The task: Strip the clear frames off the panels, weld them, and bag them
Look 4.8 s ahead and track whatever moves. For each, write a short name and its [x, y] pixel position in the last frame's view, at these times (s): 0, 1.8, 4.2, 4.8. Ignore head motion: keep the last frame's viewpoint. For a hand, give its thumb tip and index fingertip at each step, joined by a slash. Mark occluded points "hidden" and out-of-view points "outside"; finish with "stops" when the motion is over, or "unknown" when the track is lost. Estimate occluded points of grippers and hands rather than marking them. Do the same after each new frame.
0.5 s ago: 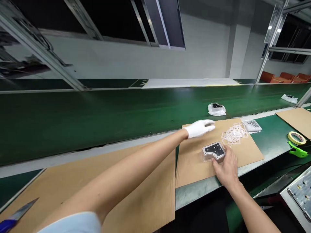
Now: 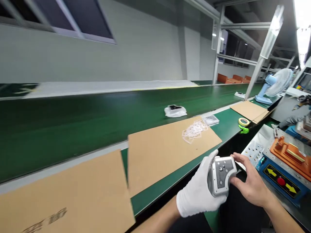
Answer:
black panel in clear frame: [223, 174] [293, 153] hidden hidden
left hand: [222, 195]/[219, 150] [250, 169]/[251, 154] unknown
right hand: [235, 178]/[235, 157] outside [301, 170]/[307, 165] [303, 173]/[309, 164]

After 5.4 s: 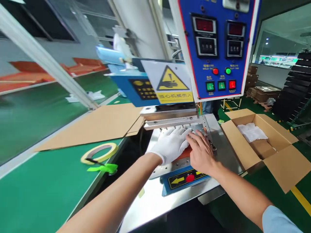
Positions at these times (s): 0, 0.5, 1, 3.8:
metal fixture cover plate: [192, 131] [172, 135] [167, 135] [166, 135]
left hand: [190, 139]/[191, 130] [151, 150]/[156, 152] unknown
right hand: [194, 148]/[185, 134] [168, 146]/[167, 144] [156, 146]/[165, 141] [158, 148]/[165, 143]

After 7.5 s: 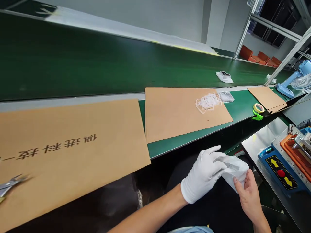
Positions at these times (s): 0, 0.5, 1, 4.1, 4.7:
white wrapping bag: [234, 171] [233, 174] [222, 173] hidden hidden
clear plastic frame: hidden hidden hidden [173, 115] [182, 116]
left hand: [224, 171]/[226, 170] [231, 180]/[231, 173] [219, 163]/[219, 154] unknown
right hand: [235, 177]/[238, 168] [233, 182]/[234, 166] [239, 177]/[236, 176] [204, 96]/[205, 99] [206, 84]/[207, 92]

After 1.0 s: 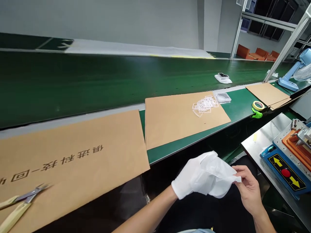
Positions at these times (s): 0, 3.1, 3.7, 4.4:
clear plastic frame: hidden [170, 121] [178, 121] [176, 125]
thin white gasket: hidden [195, 103] [195, 99] [168, 106]
right hand: [236, 179]/[234, 178] [198, 99]/[199, 102] [194, 87]/[199, 95] [176, 107]/[170, 108]

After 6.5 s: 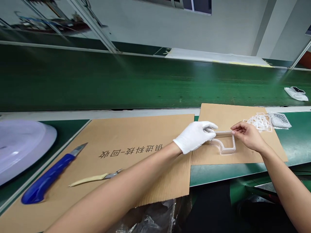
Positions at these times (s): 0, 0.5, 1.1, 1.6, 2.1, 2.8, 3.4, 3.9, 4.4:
left hand: [213, 136]/[217, 130] [214, 135]/[217, 130] [212, 130]/[213, 127] [215, 133]/[216, 133] [217, 136]/[218, 133] [228, 145]/[221, 128] [222, 129]/[219, 134] [225, 130]/[221, 133] [219, 133]/[219, 135]
right hand: [232, 132]/[231, 130] [234, 135]/[233, 129] [230, 131]/[230, 131] [224, 130]/[225, 132] [223, 141]/[226, 129] [228, 147]/[234, 134] [232, 134]/[232, 130] [231, 131]/[232, 129] [234, 140]/[235, 134]

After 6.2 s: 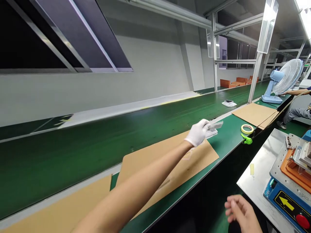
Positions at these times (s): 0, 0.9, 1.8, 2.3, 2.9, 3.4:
bubble wrap pouch: [214, 126] outside outside outside hidden hidden
black panel with silver rim: [214, 126] outside outside outside outside [155, 231]
left hand: [209, 126]/[211, 129] outside outside outside outside outside/[154, 220]
right hand: [235, 192]/[226, 193] outside outside/[177, 228] outside outside/[177, 225] outside/[160, 201]

